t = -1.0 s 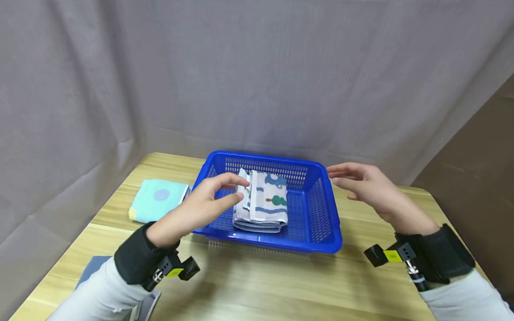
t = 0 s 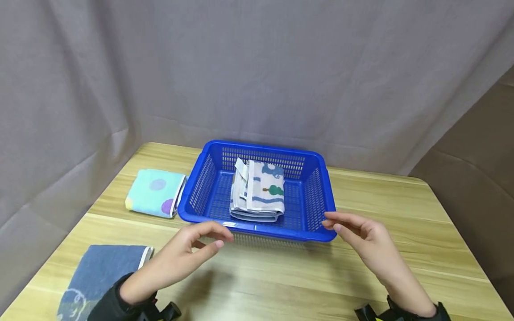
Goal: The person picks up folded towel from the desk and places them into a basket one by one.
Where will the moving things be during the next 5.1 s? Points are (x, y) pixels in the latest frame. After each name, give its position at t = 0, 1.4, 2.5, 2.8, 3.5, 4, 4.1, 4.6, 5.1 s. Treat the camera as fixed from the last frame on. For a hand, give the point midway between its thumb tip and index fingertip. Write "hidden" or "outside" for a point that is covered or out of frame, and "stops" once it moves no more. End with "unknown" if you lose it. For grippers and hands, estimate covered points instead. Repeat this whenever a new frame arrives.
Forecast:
folded dark blue towel: (104, 279) (104, 279) (104, 279) (104, 279) (104, 279) (86, 287) (85, 288) (87, 286) (93, 292)
left hand: (236, 238) (224, 252) (134, 254) (103, 250) (88, 248) (98, 249) (99, 250) (101, 253) (109, 257)
right hand: (338, 217) (314, 231) stops

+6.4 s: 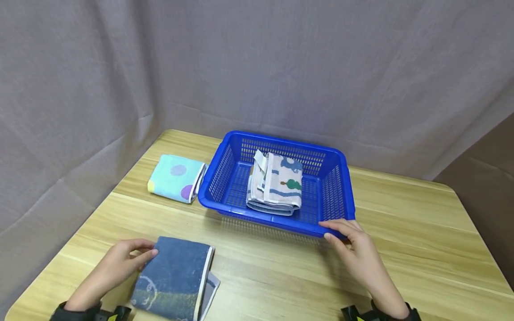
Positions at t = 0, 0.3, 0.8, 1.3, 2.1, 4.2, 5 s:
folded dark blue towel: (174, 277) (185, 280) (204, 288) (222, 295) (245, 302) (257, 306) (260, 307)
left hand: (169, 247) (179, 252) (197, 261) (212, 269) (233, 278) (232, 295) (241, 303)
right hand: (331, 227) (331, 227) (331, 226) (331, 226) (331, 226) outside outside

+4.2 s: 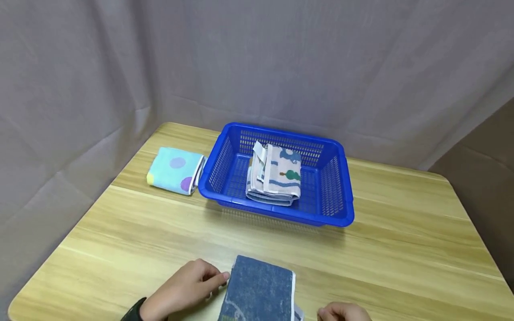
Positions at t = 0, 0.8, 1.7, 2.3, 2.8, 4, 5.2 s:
folded dark blue towel: (259, 293) (261, 293) (263, 287) (267, 283) (268, 278) (267, 283) (270, 280)
left hand: (234, 283) (243, 290) (245, 282) (251, 261) (252, 249) (253, 259) (255, 255)
right hand: (325, 316) (302, 315) (296, 290) (299, 279) (298, 262) (300, 265) (306, 261)

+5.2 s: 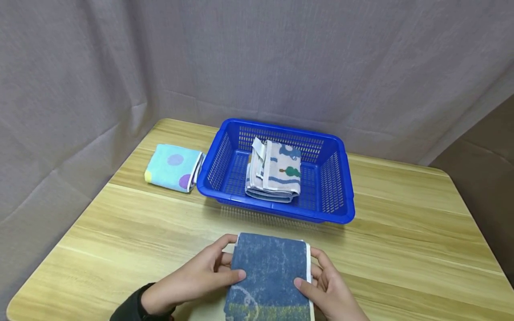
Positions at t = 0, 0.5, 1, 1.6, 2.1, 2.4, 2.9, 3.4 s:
folded dark blue towel: (270, 279) (273, 272) (279, 261) (282, 241) (287, 223) (290, 214) (290, 204) hidden
left hand: (255, 254) (258, 243) (264, 232) (263, 211) (264, 197) (267, 191) (268, 182) unknown
right hand: (307, 258) (309, 250) (315, 240) (316, 223) (321, 206) (324, 198) (324, 189) unknown

